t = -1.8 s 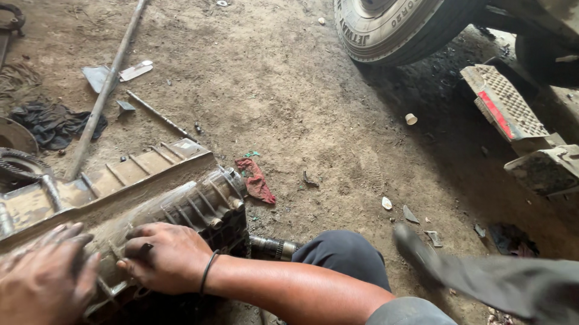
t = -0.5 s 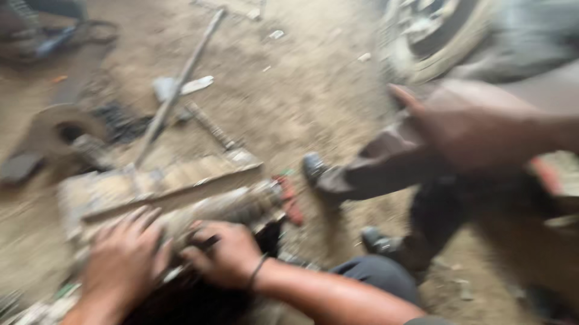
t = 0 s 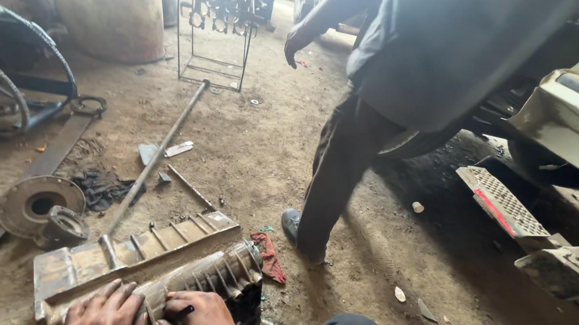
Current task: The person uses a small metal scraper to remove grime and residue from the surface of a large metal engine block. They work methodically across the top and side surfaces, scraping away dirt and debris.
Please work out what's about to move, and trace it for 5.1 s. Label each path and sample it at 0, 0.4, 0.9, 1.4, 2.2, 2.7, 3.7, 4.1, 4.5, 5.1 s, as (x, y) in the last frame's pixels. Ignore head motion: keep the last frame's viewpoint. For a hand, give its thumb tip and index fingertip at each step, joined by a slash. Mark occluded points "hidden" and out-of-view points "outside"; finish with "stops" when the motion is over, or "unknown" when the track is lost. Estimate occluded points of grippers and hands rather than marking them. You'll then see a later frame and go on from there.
small flat metal scraper blade: (184, 312) (181, 312) (185, 310) outside (188, 314) (189, 312) (199, 291) (212, 279) (215, 306) outside
left hand: (143, 309)/(136, 290) (142, 312)/(138, 284) (148, 311)/(142, 288) (141, 311)/(137, 284) (146, 312)/(142, 292) (146, 311)/(144, 290) (146, 302)/(143, 276) (141, 287)/(135, 267) (139, 282)/(132, 269) (142, 280)/(134, 270)
right hand: (161, 323)/(173, 315) outside/(171, 312) (160, 321)/(170, 314) outside outside outside (178, 303)/(179, 294) (193, 289)/(197, 285) (197, 303)/(199, 306) (194, 306)/(196, 312)

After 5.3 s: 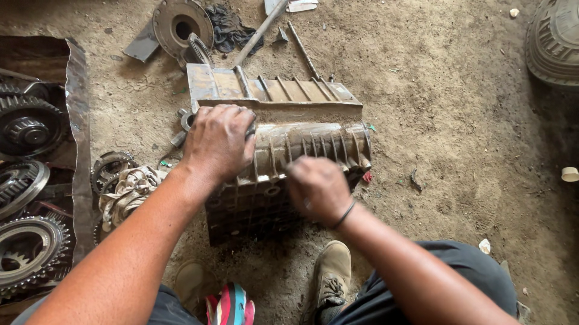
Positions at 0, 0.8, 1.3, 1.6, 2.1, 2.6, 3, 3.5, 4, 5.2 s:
small flat metal scraper blade: (302, 196) (312, 178) (306, 186) (305, 181) (306, 157) (311, 155) (303, 177) (306, 182) (302, 188) (313, 175)
right hand: (293, 169)/(290, 172) (292, 168)/(290, 171) (293, 166)/(289, 166) (290, 173)/(288, 169) (292, 154)/(289, 151) (293, 154)/(288, 153) (288, 158)/(288, 154) (288, 165)/(279, 152) (286, 167)/(281, 153) (289, 174)/(283, 168)

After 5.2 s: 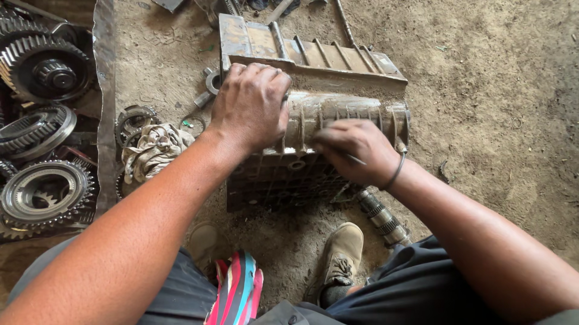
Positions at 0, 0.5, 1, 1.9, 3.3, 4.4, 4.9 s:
small flat metal scraper blade: (344, 154) (334, 174) (349, 142) (338, 121) (341, 122) (332, 171) (352, 135)
right hand: (318, 150)/(312, 143) (316, 157)/(310, 150) (321, 139)/(317, 146) (317, 133)/(313, 142) (324, 123)/(327, 134) (322, 140)/(332, 154) (325, 130)/(330, 139)

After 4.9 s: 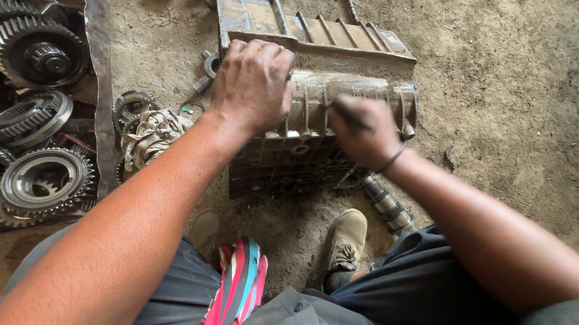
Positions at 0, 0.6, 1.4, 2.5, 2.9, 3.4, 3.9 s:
small flat metal scraper blade: (353, 118) (340, 120) (353, 121) (365, 100) (361, 100) (332, 115) (352, 105)
right hand: (325, 113)/(330, 123) (325, 117)/(330, 126) (321, 121)/(331, 130) (331, 100)/(338, 111) (326, 99)/(329, 111) (322, 108)/(327, 121) (322, 100)/(327, 108)

